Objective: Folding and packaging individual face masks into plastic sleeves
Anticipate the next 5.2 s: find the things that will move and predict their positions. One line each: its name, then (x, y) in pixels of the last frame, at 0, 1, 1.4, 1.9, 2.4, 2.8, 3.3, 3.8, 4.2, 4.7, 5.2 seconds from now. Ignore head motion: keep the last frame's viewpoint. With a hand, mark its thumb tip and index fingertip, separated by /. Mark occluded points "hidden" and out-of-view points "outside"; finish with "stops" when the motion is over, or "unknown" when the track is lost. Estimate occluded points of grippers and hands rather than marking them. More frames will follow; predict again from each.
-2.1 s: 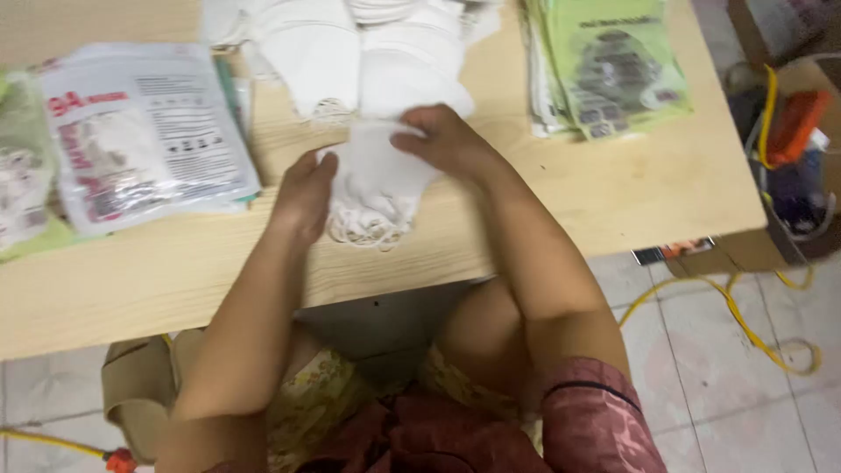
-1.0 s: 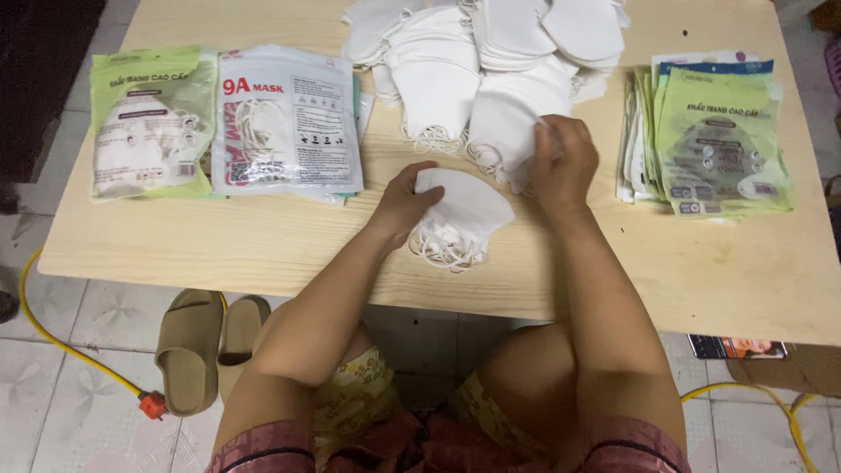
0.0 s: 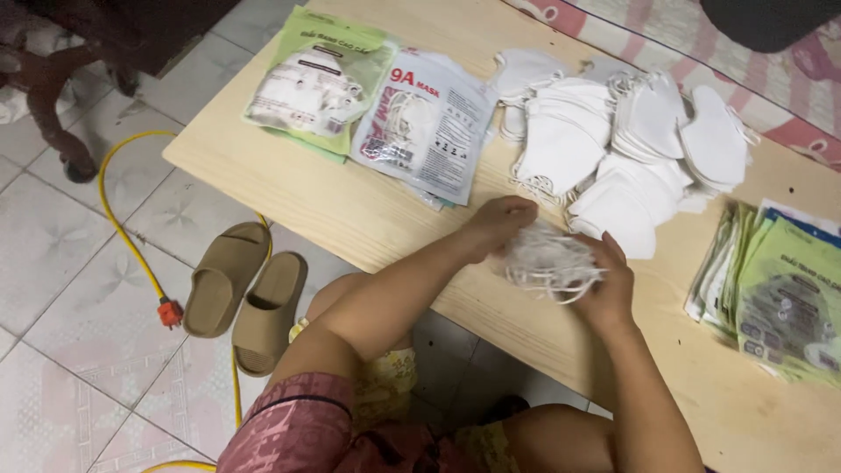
stack of white face masks: (549, 260) (563, 235) (553, 243) (541, 259) (550, 244) (547, 250) (550, 230) (526, 249) stops
left hand: (536, 208)/(533, 203) (557, 187)/(546, 198) (556, 185)/(551, 196) (554, 188)/(554, 214) (564, 224)/(555, 220) (546, 249)/(547, 226) (550, 181)/(537, 178) (528, 183)/(538, 211) (525, 189)/(534, 214) (535, 181)/(544, 209) (539, 188)/(548, 213)
right hand: (554, 276)/(570, 238) (543, 257)/(576, 226) (539, 259)/(559, 235) (537, 264)/(550, 243) (581, 245)/(579, 217) (552, 265)/(596, 207) (553, 240)/(570, 227) (539, 263)/(544, 244) (544, 258)/(543, 242) (559, 254)/(570, 226) (549, 252)/(545, 242)

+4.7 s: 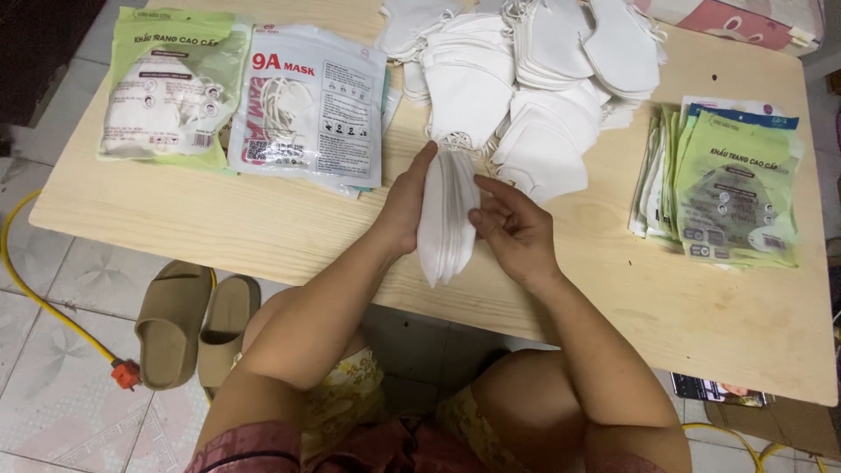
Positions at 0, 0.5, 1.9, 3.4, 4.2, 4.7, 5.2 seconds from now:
left hand: (434, 143)/(457, 169) (443, 150)/(463, 172) (440, 140)/(462, 166) (434, 146)/(449, 168) (449, 149)/(457, 174) (449, 147)/(456, 169) (435, 142)/(419, 155)
right hand: (481, 214)/(485, 181) (471, 215)/(465, 205) (472, 219)/(475, 183) (471, 218)/(472, 176) (460, 213)/(459, 175) (446, 222)/(449, 186) (464, 210)/(487, 152)

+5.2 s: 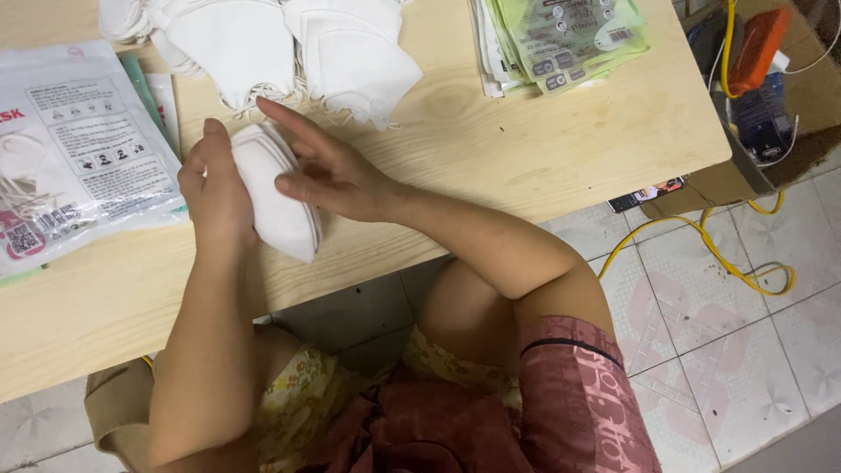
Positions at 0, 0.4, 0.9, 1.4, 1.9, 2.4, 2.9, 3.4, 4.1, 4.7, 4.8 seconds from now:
stack of white face masks: (276, 188) (276, 141) (276, 134) (308, 150) (221, 113) (231, 113) (229, 111) (178, 108) (324, 134) (383, 100) (386, 85)
green plastic mask sleeve: (573, 35) (573, 35) (573, 35) (573, 35) (573, 35) (577, 10) outside (358, 67) (277, 195) (291, 162) (323, 179)
left hand: (218, 120)/(226, 139) (218, 126)/(194, 112) (298, 166)/(277, 145) (308, 178)/(296, 155) (265, 152)/(247, 132) (273, 152)/(257, 127) (272, 153)/(258, 132) (230, 134)/(208, 126) (336, 191)/(328, 169) (346, 223)/(351, 210) (343, 226)/(357, 219)
right hand: (282, 182)/(265, 105) (300, 135)/(302, 75) (325, 165)/(316, 100) (348, 164)/(330, 114) (502, 59)/(504, 28) (555, 77)/(550, 61) (557, 67)/(545, 67) (320, 148)/(310, 141) (346, 149)/(344, 110) (400, 97)/(405, 53) (407, 84)/(415, 38)

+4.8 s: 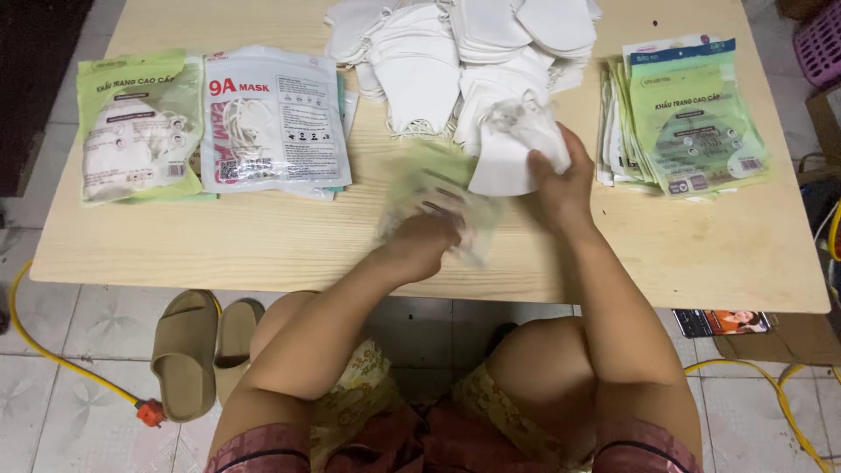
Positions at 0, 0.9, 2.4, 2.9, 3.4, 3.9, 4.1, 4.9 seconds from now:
stack of white face masks: (518, 147) (469, 165) hidden hidden hidden (483, 181) (479, 192) (460, 200)
green plastic mask sleeve: (438, 204) (424, 238) (397, 222) (389, 206) (388, 203) (392, 219) (386, 228) (375, 215)
left hand: (438, 247)/(450, 245) (443, 190)/(438, 155) (481, 236)/(481, 220) (459, 226)/(465, 213) (449, 213)/(452, 212) (434, 202)/(443, 201) (428, 208)/(434, 210) (427, 202)/(428, 164)
right hand: (536, 151)/(555, 119) (488, 173)/(505, 138) unknown

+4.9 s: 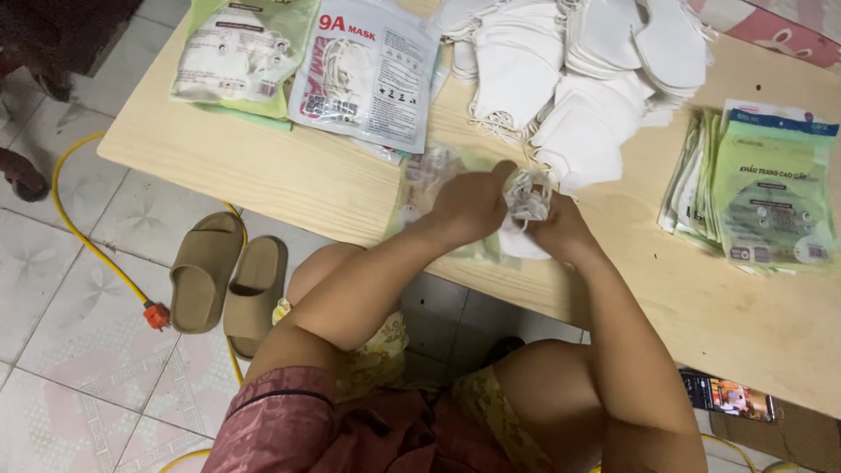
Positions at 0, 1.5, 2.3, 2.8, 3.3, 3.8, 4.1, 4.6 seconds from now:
stack of white face masks: (526, 210) (516, 185) (515, 199) (538, 191) (466, 149) (311, 49) (317, 45) (317, 45)
green plastic mask sleeve: (444, 200) (537, 154) (526, 173) (553, 161) (473, 118) (314, 35) stops
left hand: (500, 202)/(510, 164) (479, 119)/(478, 140) (500, 128)/(500, 132) (500, 138)/(470, 100) (422, 135)/(394, 96) (387, 174)/(367, 130) (409, 174)/(393, 133) (470, 165)/(472, 132)
right hand: (514, 225)/(514, 206) (606, 168)/(619, 153) (583, 162)/(572, 162) (614, 150)/(591, 148) (487, 151)/(505, 126) (331, 44)/(378, 21) (385, 64)/(407, 32) (576, 143)/(604, 118)

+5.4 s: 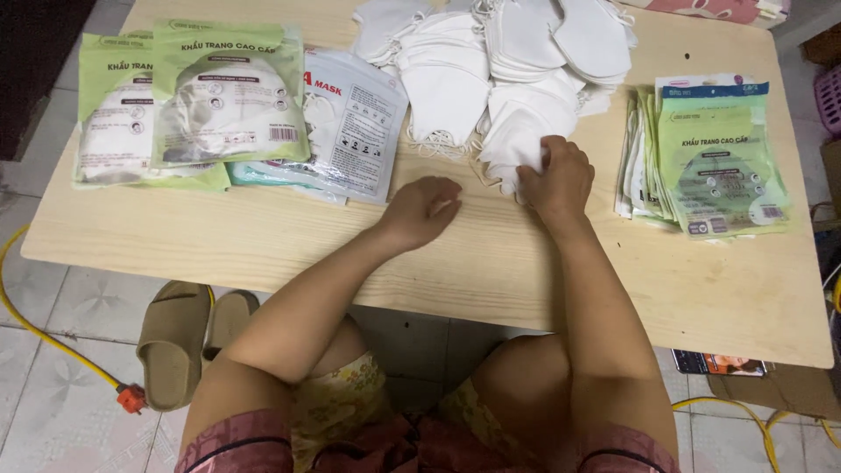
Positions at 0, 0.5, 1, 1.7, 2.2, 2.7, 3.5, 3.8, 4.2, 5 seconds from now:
small bunch of white face masks: (518, 147) (476, 210) (458, 207) (455, 210) (452, 218) (460, 218) stops
left hand: (456, 201)/(458, 190) (462, 194)/(448, 167) (431, 183)/(443, 179) (432, 174)/(441, 178) (437, 176)/(447, 185) (435, 182)/(441, 190) (438, 176)/(441, 174) (442, 176)/(439, 177) (441, 175)/(442, 178) (441, 203)/(445, 173)
right hand: (524, 172)/(542, 148) (469, 223)/(469, 195) (520, 160)/(542, 131) (474, 206)/(475, 188) (462, 207)/(460, 190) (528, 155)/(550, 124) (494, 166)/(494, 159) (524, 142)/(561, 92) (531, 142)/(552, 114) (528, 147)/(557, 107)

